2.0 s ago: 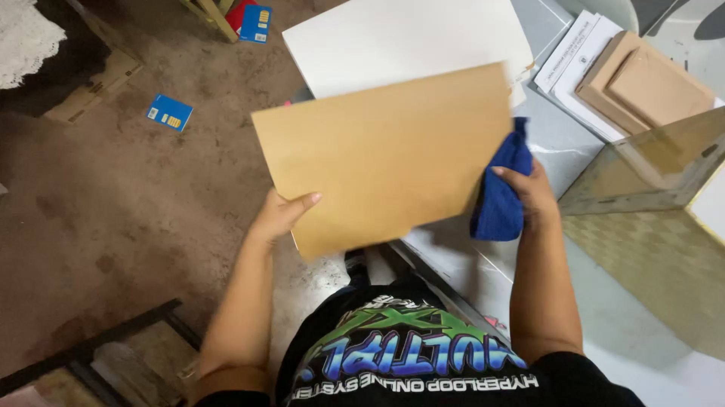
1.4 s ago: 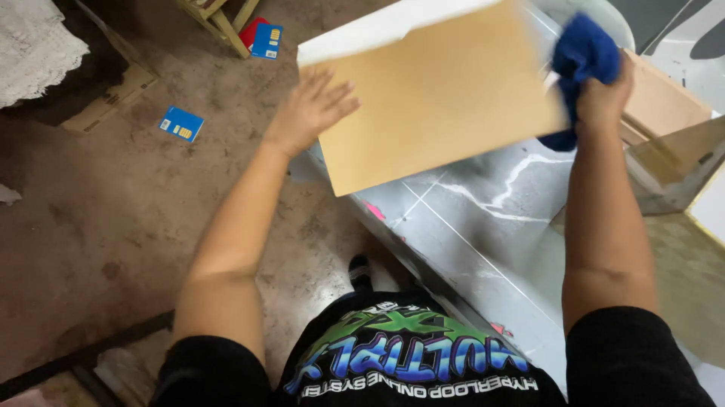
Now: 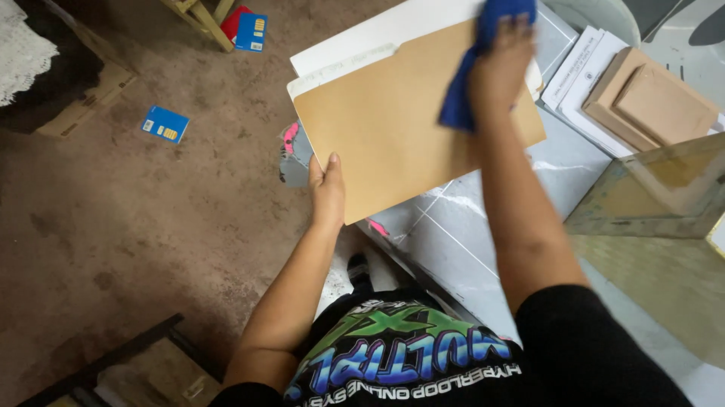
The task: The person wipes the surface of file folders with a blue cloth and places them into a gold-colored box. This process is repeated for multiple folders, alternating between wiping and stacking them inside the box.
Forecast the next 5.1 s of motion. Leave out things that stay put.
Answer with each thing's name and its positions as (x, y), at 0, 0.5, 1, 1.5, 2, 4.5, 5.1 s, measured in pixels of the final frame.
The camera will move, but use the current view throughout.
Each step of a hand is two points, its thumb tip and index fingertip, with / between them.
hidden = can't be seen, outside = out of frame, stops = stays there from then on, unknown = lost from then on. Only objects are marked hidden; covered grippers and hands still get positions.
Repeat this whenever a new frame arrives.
blue cloth: (481, 59) (380, 160) (518, 114) (359, 159) (480, 58) (630, 131) (630, 131)
plain tan file folder: (413, 119) (422, 116) (412, 124) (415, 118) (387, 108) outside outside
left hand: (333, 159)/(333, 146) (332, 166)/(333, 153) (333, 167)/(328, 160) (330, 167)/(323, 152) (324, 161)/(319, 147) outside (676, 188)/(647, 172)
right hand: (493, 58)/(506, 20) (387, 188)/(376, 150) (521, 122)/(547, 92) (364, 176)/(350, 137) (478, 40)/(508, 3) outside outside

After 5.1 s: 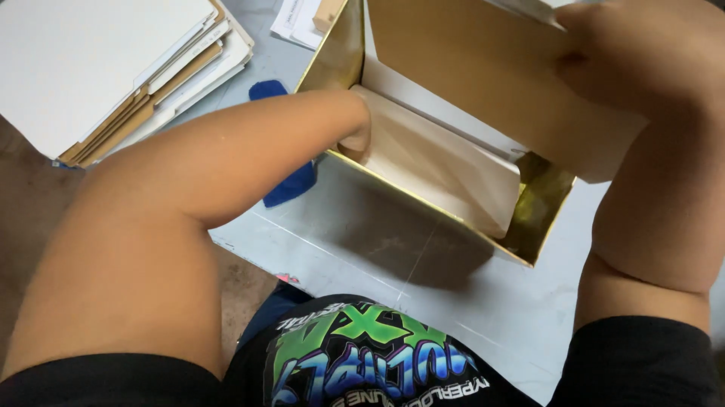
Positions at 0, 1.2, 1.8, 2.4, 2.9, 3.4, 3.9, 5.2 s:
plain tan file folder: (498, 74) hidden (495, 68) (463, 108) (450, 76) (456, 84) (446, 83) (445, 105)
patterned brown and white folders: (442, 158) (420, 93) (414, 64) (407, 26) hidden hidden hidden hidden
left hand: (346, 160)/(338, 148) (370, 22)/(364, 19) unknown

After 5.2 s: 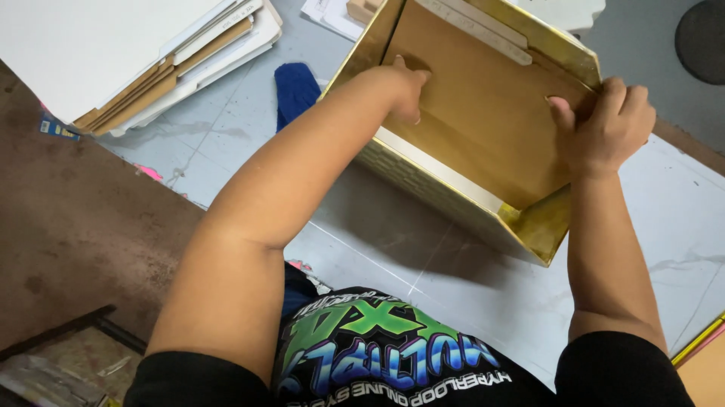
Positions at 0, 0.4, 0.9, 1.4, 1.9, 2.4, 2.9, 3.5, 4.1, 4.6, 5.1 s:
blue cloth: (297, 99) (297, 99) (297, 99) (330, 137) (267, 19) (124, 86) (315, 2) (251, 49) (239, 107) (349, 91) (422, 46)
plain tan file folder: (485, 113) (485, 116) (439, 121) stops
white file folder: (102, 40) (102, 40) (102, 40) (102, 40) (102, 40) (102, 40) (102, 40) (111, 64) (150, 113) (39, 139) (66, 105)
left hand: (409, 121)/(426, 74) (409, 91)/(424, 27) (144, 166)/(128, 137) (65, 115)/(43, 101) (98, 74)/(65, 53) (133, 88)/(80, 54) (125, 74)/(86, 61) (115, 86)/(95, 93) (206, 187)/(197, 171) (111, 177)/(109, 152) (111, 111)/(129, 95)
right hand: (549, 93)/(604, 81) (532, 92)/(609, 65) (336, 225)/(332, 167) (318, 174)/(327, 145) (266, 46)/outside (107, 92)/(83, 45) outside (228, 40)/(236, 9) (239, 135)/(227, 102) (345, 86)/(357, 70) outside

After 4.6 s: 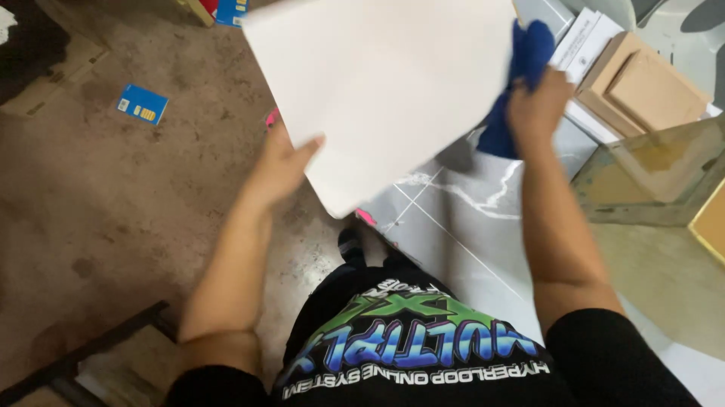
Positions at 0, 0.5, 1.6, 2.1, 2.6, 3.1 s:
blue cloth: (515, 88) (672, 44) (497, 30) (397, 47) (446, 69) (455, 50)
white file folder: (379, 90) (431, 58) outside stops
left hand: (315, 144)/(313, 119) (336, 79)/(361, 64) (338, 83)/(331, 49) (329, 75)/(308, 38) (288, 53)/(281, 29) (301, 78)/(278, 67)
right hand: (522, 82)/(541, 67) outside (484, 37)/(504, 2) (397, 54)/(398, 21) (433, 84)/(455, 51) (463, 73)/(472, 39)

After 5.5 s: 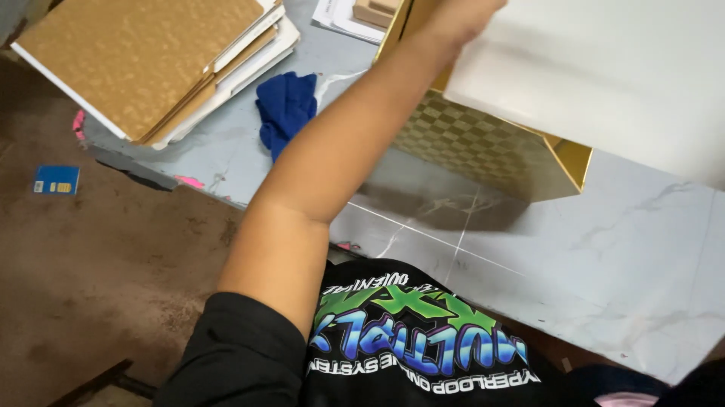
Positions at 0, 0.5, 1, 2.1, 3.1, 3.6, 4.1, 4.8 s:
blue cloth: (285, 113) (285, 113) (285, 113) (285, 113) (283, 177) (217, 53) (126, 45) (136, 155)
white file folder: (600, 85) (563, 91) (481, 109) (461, 169) stops
left hand: (524, 29)/(528, 3) (473, 43)/(495, 11) (432, 34)/(462, 17) unknown

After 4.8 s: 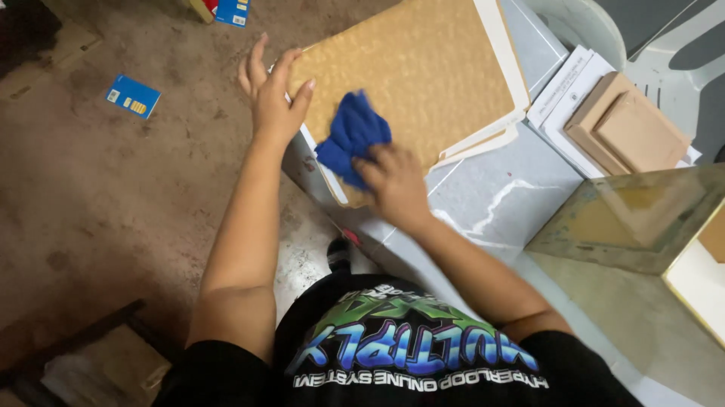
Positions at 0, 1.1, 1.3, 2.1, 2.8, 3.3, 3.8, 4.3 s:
blue cloth: (353, 141) (433, 167) (439, 178) (433, 75) (396, 63) (414, 140) (482, 220) (474, 235)
patterned brown folder with white spine: (402, 93) (388, 112) (389, 119) (375, 125) (376, 123) (379, 124) (379, 124) (371, 174)
left hand: (311, 85)/(302, 55) (328, 171)/(322, 144) (340, 160)/(331, 141) (320, 165)/(331, 164) (316, 157)/(321, 137) (313, 152)/(317, 126) (317, 160)/(335, 153) (291, 171)/(283, 170)
right hand: (368, 177)/(365, 155) (410, 177)/(425, 157) (443, 175)/(450, 161) (428, 96)/(428, 80) (384, 109)/(389, 76) (413, 179)/(410, 152) (456, 227)/(492, 211) (475, 208)/(475, 197)

